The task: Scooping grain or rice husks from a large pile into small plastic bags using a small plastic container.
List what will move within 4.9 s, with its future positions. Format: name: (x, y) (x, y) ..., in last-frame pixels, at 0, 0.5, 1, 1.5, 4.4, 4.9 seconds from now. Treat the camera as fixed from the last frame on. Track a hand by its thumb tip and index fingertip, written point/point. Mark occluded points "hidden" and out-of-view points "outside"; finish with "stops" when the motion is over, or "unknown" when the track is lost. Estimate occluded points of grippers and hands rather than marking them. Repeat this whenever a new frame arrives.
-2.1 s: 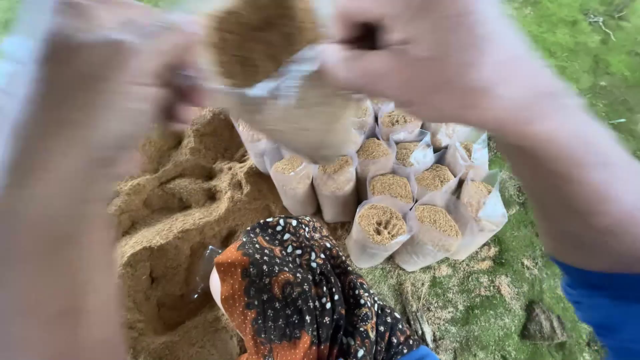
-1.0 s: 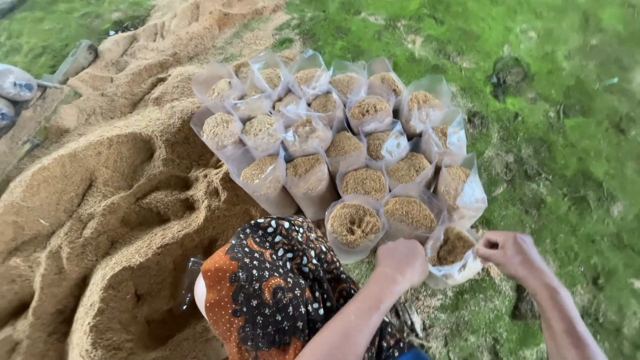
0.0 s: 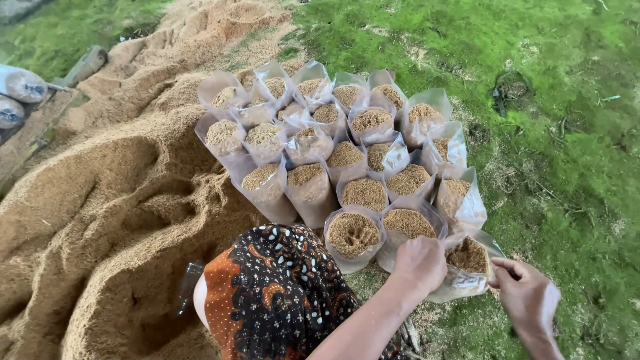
clear plastic bag full of husks: (464, 266) (455, 270) (445, 268) (445, 268) hidden hidden
left hand: (436, 258)/(434, 262) (430, 271)/(420, 274) (277, 264)/(262, 239) (212, 267)/(228, 266) outside outside
right hand: (496, 268)/(499, 257) (474, 266)/(479, 257) (455, 230)/(462, 213) (348, 231)/(346, 209) unknown

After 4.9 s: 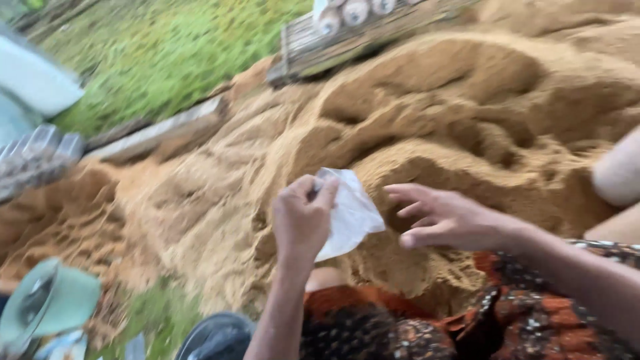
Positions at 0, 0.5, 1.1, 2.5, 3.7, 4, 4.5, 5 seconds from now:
small clear plastic bag: (348, 213) (418, 190) (430, 191) (417, 206) (440, 216) (417, 202) (395, 202) (385, 216)
left hand: (334, 182)/(329, 198) (405, 189)/(400, 181) (408, 181)/(411, 177) (394, 185)/(394, 189) (430, 223)/(422, 216) (406, 191)/(402, 198) (385, 190)/(392, 197) (379, 225)/(373, 202)
right hand: (400, 245)/(385, 190) (451, 195)/(446, 199) (459, 193)/(439, 190) (445, 227)/(444, 230) (442, 195)/(436, 197) (417, 174)/(418, 179) (398, 224)/(394, 211) (392, 246)/(399, 248)

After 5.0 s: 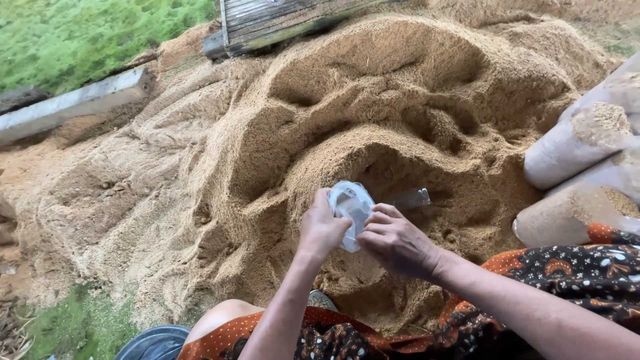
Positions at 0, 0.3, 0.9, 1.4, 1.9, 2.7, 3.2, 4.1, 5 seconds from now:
small clear plastic bag: (351, 212) (335, 217) (308, 197) (302, 193) (309, 204) (318, 197) (318, 189) (303, 199) (317, 194)
clear plastic bottle scoop: (408, 200) (408, 200) (408, 200) (408, 200) (408, 200) (408, 200) (408, 200) (372, 217) (366, 303)
left hand: (345, 222)/(337, 197) (308, 219)/(317, 187) (282, 199)/(282, 166) (275, 192)/(275, 163) (281, 205)/(283, 171) (288, 199)/(291, 175) (287, 188)/(293, 165) (272, 202)/(276, 179) (278, 193)/(289, 183)
right hand: (359, 244)/(366, 246) (398, 194)/(396, 185) (399, 189)/(404, 181) (398, 185)/(399, 180) (402, 212)/(401, 204) (403, 204)/(402, 190) (393, 189)/(394, 186) (404, 238)/(416, 220) (428, 331)/(431, 295)

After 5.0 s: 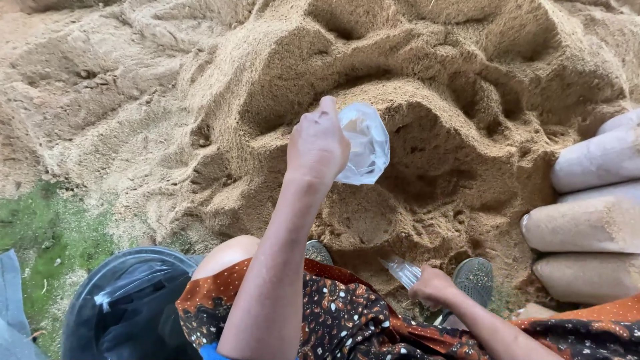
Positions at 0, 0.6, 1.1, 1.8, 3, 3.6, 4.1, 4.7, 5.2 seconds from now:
small clear plastic bag: (363, 144) (354, 141) (349, 138) (350, 151) (402, 197) (409, 197) (384, 185) (371, 177) (366, 177)
clear plastic bottle scoop: (404, 273) (387, 249) (376, 235) (387, 198) (460, 191) (441, 190) (452, 172) (423, 237) (388, 193)
left hand: (319, 131)/(333, 124) (312, 129)/(323, 118) (312, 130)/(320, 111) (344, 138)/(330, 140) (403, 170)/(398, 185) (398, 175)/(391, 177) (363, 174)/(360, 170) (355, 177)/(348, 167) (343, 171)/(341, 171)
right hand: (416, 300)/(424, 268) (383, 264)/(402, 254) (367, 254)/(386, 242) (377, 222)/(395, 209) (478, 212)/(469, 186) (462, 194)/(460, 182) (472, 193)/(471, 177) (428, 259)/(431, 254) (380, 210)/(391, 199)

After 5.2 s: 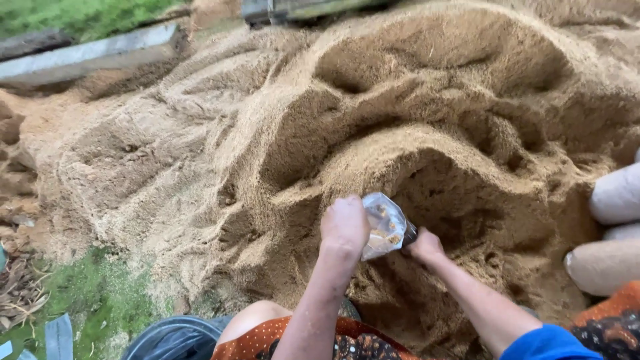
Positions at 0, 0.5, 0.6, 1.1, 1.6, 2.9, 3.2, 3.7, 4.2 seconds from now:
small clear plastic bag: (382, 226) (399, 232) (405, 232) (416, 237) (395, 235) (384, 227) (387, 224) (400, 227) (409, 226)
clear plastic bottle scoop: (409, 235) (437, 209) (454, 203) (452, 227) (416, 227) (427, 229) (424, 227) (426, 213) (472, 203)
left hand: (357, 222)/(357, 221) (393, 216)/(385, 222) (398, 213)/(389, 219) (412, 210)/(407, 217) (383, 225)/(381, 225) (357, 220)/(359, 227) (362, 220)/(362, 225) (378, 218)/(377, 224) (400, 212)/(392, 215)
right hand: (403, 251)/(414, 239) (444, 242)/(451, 222) (463, 236)/(470, 215) (483, 253)/(479, 231) (444, 221)/(436, 221) (422, 251)/(432, 245) (418, 248)/(429, 238) (420, 243)/(427, 228) (495, 238)/(492, 215)

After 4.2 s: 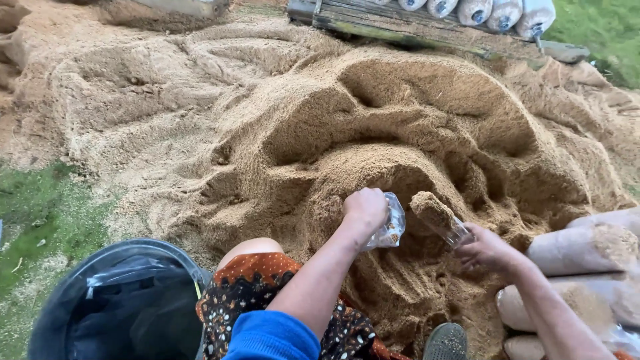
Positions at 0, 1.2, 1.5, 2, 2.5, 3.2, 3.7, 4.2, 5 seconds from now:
small clear plastic bag: (388, 222) (376, 223) (381, 222) (382, 223) (374, 225) (387, 228) (379, 224) (374, 228) (371, 225)
clear plastic bottle scoop: (441, 220) (428, 214) (453, 288) (448, 324) (415, 282) (397, 256) (424, 227) (414, 229) (441, 213)
left hand: (384, 207)/(375, 210) (369, 206)/(360, 213) (367, 207)/(364, 213) (367, 202)/(366, 210) (358, 211)/(356, 218) (369, 199)/(376, 201) (370, 208)/(371, 208) (372, 208)/(367, 211) (358, 206)/(354, 206)
right hand: (452, 252)/(454, 235) (436, 235)/(447, 220) (463, 304)/(473, 294) (451, 357)/(461, 337) (422, 307)/(428, 289) (384, 263)/(386, 254) (426, 255)/(429, 240) (436, 247)/(431, 227) (453, 236)/(462, 215)

